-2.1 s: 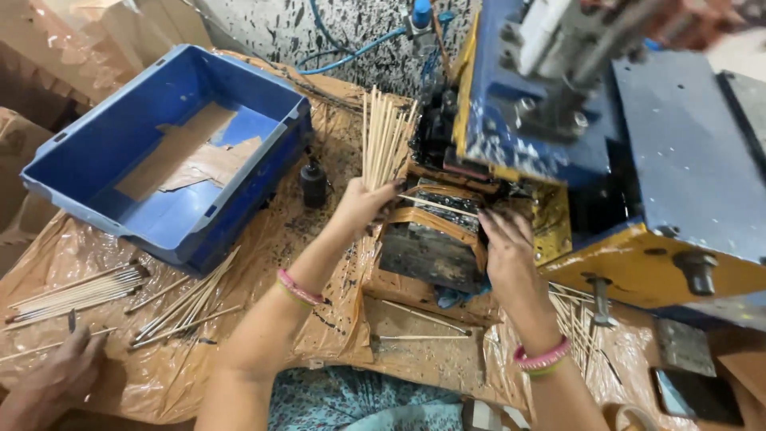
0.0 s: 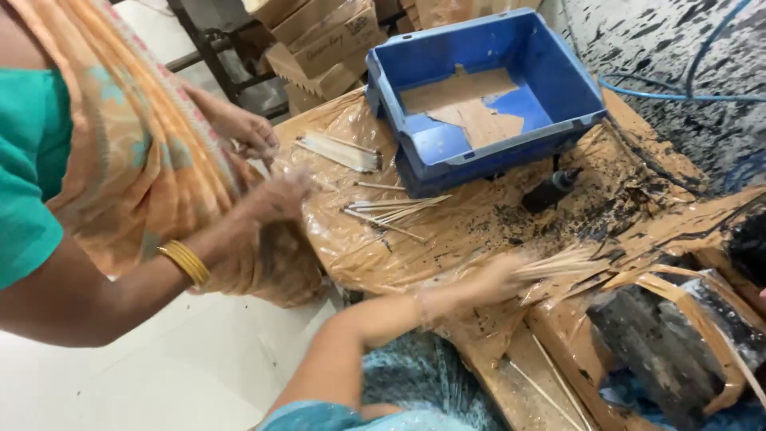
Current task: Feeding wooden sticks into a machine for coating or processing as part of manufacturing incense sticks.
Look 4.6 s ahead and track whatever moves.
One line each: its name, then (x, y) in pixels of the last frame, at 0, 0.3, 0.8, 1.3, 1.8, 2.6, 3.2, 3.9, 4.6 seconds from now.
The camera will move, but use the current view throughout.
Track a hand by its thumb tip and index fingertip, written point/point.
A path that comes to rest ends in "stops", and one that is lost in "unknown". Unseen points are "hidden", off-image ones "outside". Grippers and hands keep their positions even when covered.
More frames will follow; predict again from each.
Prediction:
bundle of wooden sticks: (553, 267) (544, 335) (616, 192) (662, 195) (491, 276) (645, 192) (478, 252) (650, 186) (556, 215)
thin wooden stick: hidden hidden hidden hidden hidden hidden hidden (673, 284) (689, 362)
left hand: (533, 281)/(541, 275) (520, 340)/(520, 334) (603, 242)/(595, 249) (635, 244)/(637, 248) (479, 299)/(494, 298) (626, 246)/(620, 249) (466, 281)/(479, 272) (627, 238)/(621, 242) (539, 253)/(553, 247)

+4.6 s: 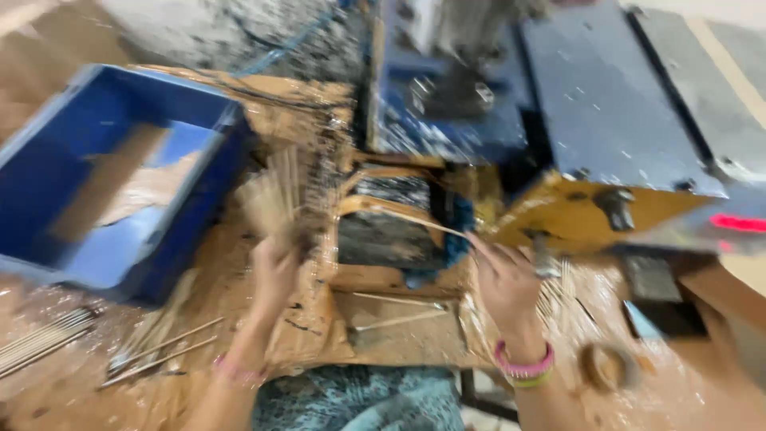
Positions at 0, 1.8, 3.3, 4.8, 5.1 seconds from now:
bundle of wooden sticks: (274, 206) hidden (397, 279) (345, 317) (343, 216)
left hand: (293, 242)/(298, 228) (491, 317)/(515, 296) (371, 299)/(373, 292) (333, 314)/(338, 299) (343, 253)/(352, 253)
right hand: (476, 250)/(471, 234) (501, 311)/(514, 283) unknown

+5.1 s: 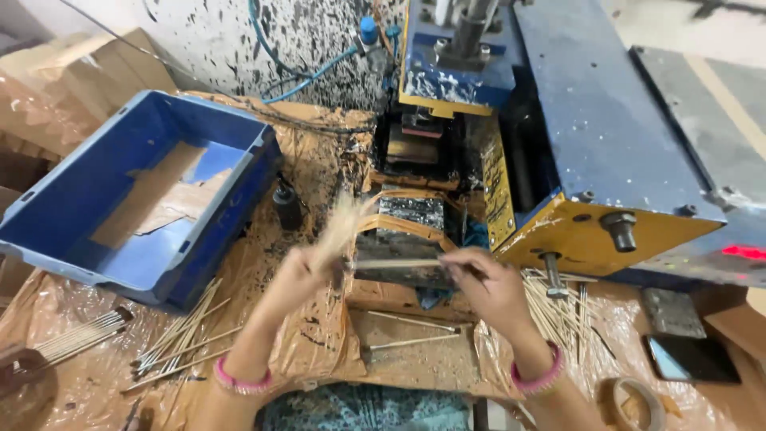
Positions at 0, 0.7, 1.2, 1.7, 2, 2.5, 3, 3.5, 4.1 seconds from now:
bundle of wooden sticks: (337, 236) (331, 171) (299, 320) (319, 171) (336, 157) (305, 282) (386, 301) (327, 150) (281, 293)
thin wooden stick: (400, 263) (396, 216) hidden hidden hidden hidden hidden hidden hidden
thin wooden stick: hidden hidden hidden (385, 218) (399, 208) (444, 268) hidden hidden hidden
thin wooden stick: hidden hidden hidden hidden hidden hidden (445, 303) (392, 202) hidden
left hand: (336, 271)/(344, 272) (352, 206)/(354, 216) (314, 324)/(318, 317) (338, 217)/(345, 220) (354, 195)/(354, 208) (303, 301)/(311, 284) (362, 311)/(371, 305) (346, 190)/(348, 198) (296, 324)/(303, 306)
right hand: (453, 268)/(445, 257) (454, 242)/(451, 237) (531, 340)/(536, 326) (443, 233)/(430, 220) (453, 233)/(439, 213) (501, 300)/(493, 280) (467, 306)/(459, 298) (450, 231)/(439, 210) (531, 327)/(528, 308)

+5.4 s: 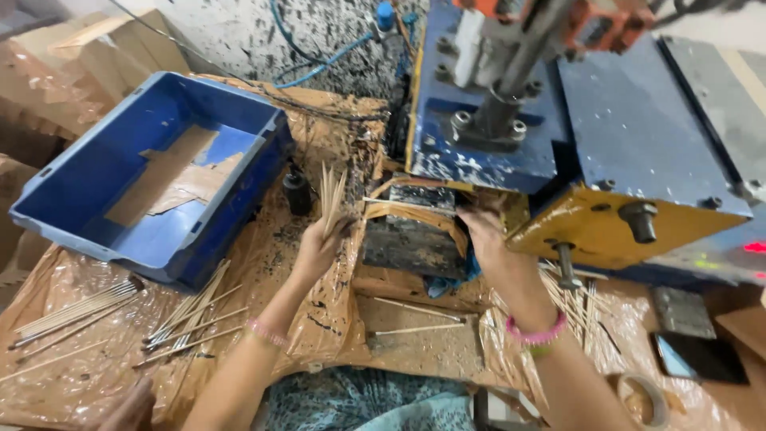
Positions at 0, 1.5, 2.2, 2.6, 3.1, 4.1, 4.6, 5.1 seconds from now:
bundle of wooden sticks: (330, 201) (326, 172) (396, 257) (329, 131) (320, 183) (309, 121) (344, 138) (364, 282)
thin wooden stick: hidden hidden (445, 274) (397, 182) (416, 217) hidden hidden hidden
thin wooden stick: hidden hidden hidden hidden hidden (381, 180) (402, 190) hidden
left hand: (340, 228)/(347, 219) (339, 206)/(344, 212) (367, 283)/(374, 282) (350, 171)/(352, 178) (319, 226)/(326, 212) (333, 161)/(339, 172) (352, 175)/(356, 185) (336, 301)/(346, 297)
right hand: (472, 229)/(465, 216) (458, 212)/(448, 198) (472, 282)/(465, 271) (453, 199)/(437, 183) (483, 250)/(474, 231) (439, 203)/(425, 180) (454, 202)/(449, 195) (512, 327)/(512, 301)

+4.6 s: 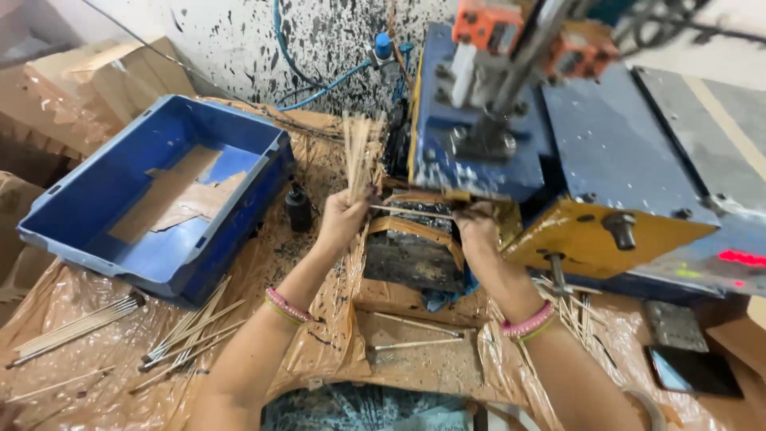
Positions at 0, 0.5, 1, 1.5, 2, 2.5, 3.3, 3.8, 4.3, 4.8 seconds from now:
bundle of wooden sticks: (357, 162) (372, 301) (329, 146) (361, 205) (396, 327) (341, 158) (267, 299) (366, 210) (338, 165) (292, 251)
thin wooden stick: hidden hidden (396, 202) (421, 230) hidden hidden hidden hidden hidden hidden
thin wooden stick: hidden hidden hidden hidden (424, 334) (403, 205) hidden hidden hidden hidden
thin wooden stick: hidden hidden hidden hidden hidden hidden hidden (416, 248) (392, 207) hidden
left hand: (363, 197)/(368, 206) (345, 320)/(355, 316) (350, 191)/(352, 201) (360, 236)/(361, 242) (363, 334)/(366, 331) (361, 193)/(362, 203) (282, 316)/(291, 304) (362, 240)/(364, 252) (362, 191)/(358, 208) (311, 281)/(318, 281)
right hand: (462, 224)/(457, 217) (520, 350)/(520, 323) (457, 218)/(437, 202) (482, 252)/(474, 239) (481, 341)/(475, 313) (462, 223)/(443, 208) (543, 327)/(544, 313) (470, 257)/(464, 246) (460, 236)/(457, 229) (560, 334)/(563, 322)

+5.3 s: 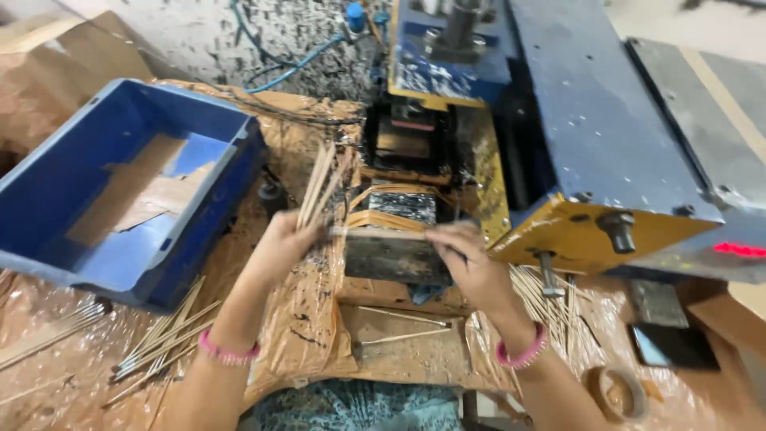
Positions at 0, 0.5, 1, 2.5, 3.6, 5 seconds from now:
bundle of wooden sticks: (321, 189) (312, 158) (270, 249) (265, 252) hidden hidden
thin wooden stick: (381, 233) (366, 202) hidden hidden hidden hidden
thin wooden stick: hidden hidden hidden hidden (378, 252) (378, 198)
thin wooden stick: hidden hidden hidden hidden (288, 208) (312, 155)
left hand: (324, 226)/(330, 235) (331, 189)/(333, 203) (282, 280)/(290, 272) (278, 283)/(282, 273) (318, 229)/(321, 247) (335, 186)/(336, 195)
right hand: (444, 246)/(432, 234) (440, 228)/(437, 219) (538, 328)/(542, 319) (534, 330)/(534, 323) (439, 254)/(427, 239) (438, 217)/(433, 198)

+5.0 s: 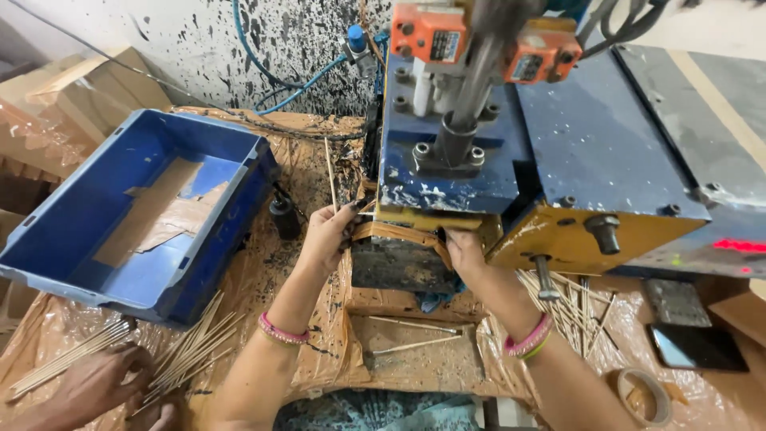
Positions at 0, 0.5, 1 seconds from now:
thin wooden stick: (332, 177) (289, 239) (421, 266)
left hand: (353, 207)/(354, 215) (298, 274)/(311, 263) (372, 258)/(371, 270)
right hand: (454, 236)/(448, 218) (553, 333)/(553, 320) (478, 274)/(470, 264)

